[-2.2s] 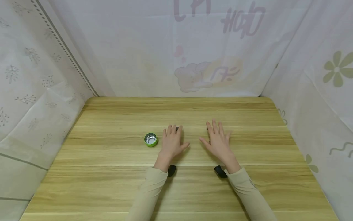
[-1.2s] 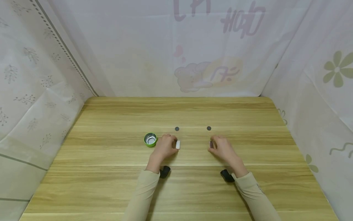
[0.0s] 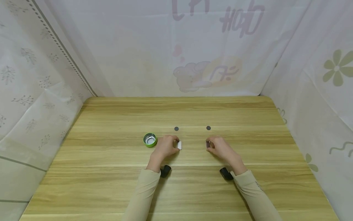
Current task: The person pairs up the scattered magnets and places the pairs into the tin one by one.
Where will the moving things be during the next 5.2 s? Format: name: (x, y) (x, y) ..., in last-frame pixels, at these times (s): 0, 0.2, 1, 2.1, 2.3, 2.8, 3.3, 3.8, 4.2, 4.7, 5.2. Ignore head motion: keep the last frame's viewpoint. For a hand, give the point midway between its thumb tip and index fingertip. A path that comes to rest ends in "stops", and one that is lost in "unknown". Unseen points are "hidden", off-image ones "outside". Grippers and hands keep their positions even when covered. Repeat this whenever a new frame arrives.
silver rectangular magnet: (180, 145) (180, 146) (182, 146) (184, 146) (184, 146) (186, 146) (187, 146) stops
silver rectangular magnet: (208, 144) (207, 144) (201, 144) (199, 145) (199, 145) (197, 145) (196, 145) (193, 146) stops
left hand: (175, 146) (175, 147) (178, 147) (179, 147) (180, 147) (181, 147) (182, 147) stops
right hand: (203, 147) (201, 146) (195, 147) (193, 147) (193, 147) (191, 147) stops

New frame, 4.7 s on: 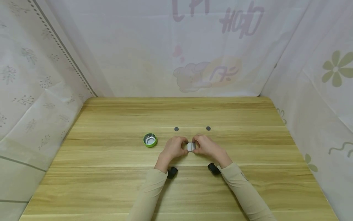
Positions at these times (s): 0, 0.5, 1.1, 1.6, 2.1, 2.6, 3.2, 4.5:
left hand: (184, 148) (184, 148) (181, 148) (178, 147) (174, 147) (169, 149) (165, 149) (150, 148)

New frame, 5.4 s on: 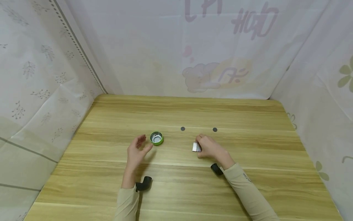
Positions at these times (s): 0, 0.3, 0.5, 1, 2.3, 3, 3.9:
silver rectangular magnet: (195, 147) (194, 146) (194, 145) (192, 142) (181, 138) (170, 136) (161, 135)
silver rectangular magnet: (199, 147) (198, 146) (198, 145) (196, 142) (184, 138) (174, 136) (164, 135)
right hand: (194, 149) (194, 148) (193, 147) (191, 144) (180, 139) (170, 138) (160, 136)

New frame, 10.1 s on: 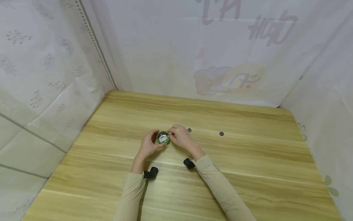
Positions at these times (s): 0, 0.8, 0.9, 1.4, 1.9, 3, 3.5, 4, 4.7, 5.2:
left hand: (158, 138) (165, 132) (167, 132) (174, 131) (181, 131) (187, 131) stops
right hand: (164, 134) (178, 131) (180, 130) (187, 131) (195, 131) (212, 132) (217, 132) stops

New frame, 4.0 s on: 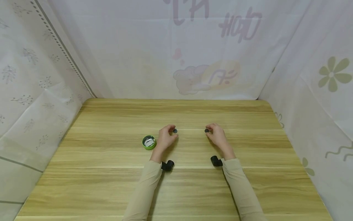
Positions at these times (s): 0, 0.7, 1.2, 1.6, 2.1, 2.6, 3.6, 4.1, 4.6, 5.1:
dark round magnet: (175, 131) (175, 131) (176, 131) (177, 131) (179, 132) (181, 132) (186, 133) stops
dark round magnet: (207, 131) (206, 130) (206, 131) (205, 131) (202, 131) (199, 132) (194, 133) (192, 134) stops
left hand: (172, 131) (170, 131) (171, 131) (172, 131) (174, 131) (177, 132) (181, 133) stops
right hand: (202, 131) (203, 132) (202, 132) (201, 133) (198, 133) (195, 133) (190, 135) (188, 135) stops

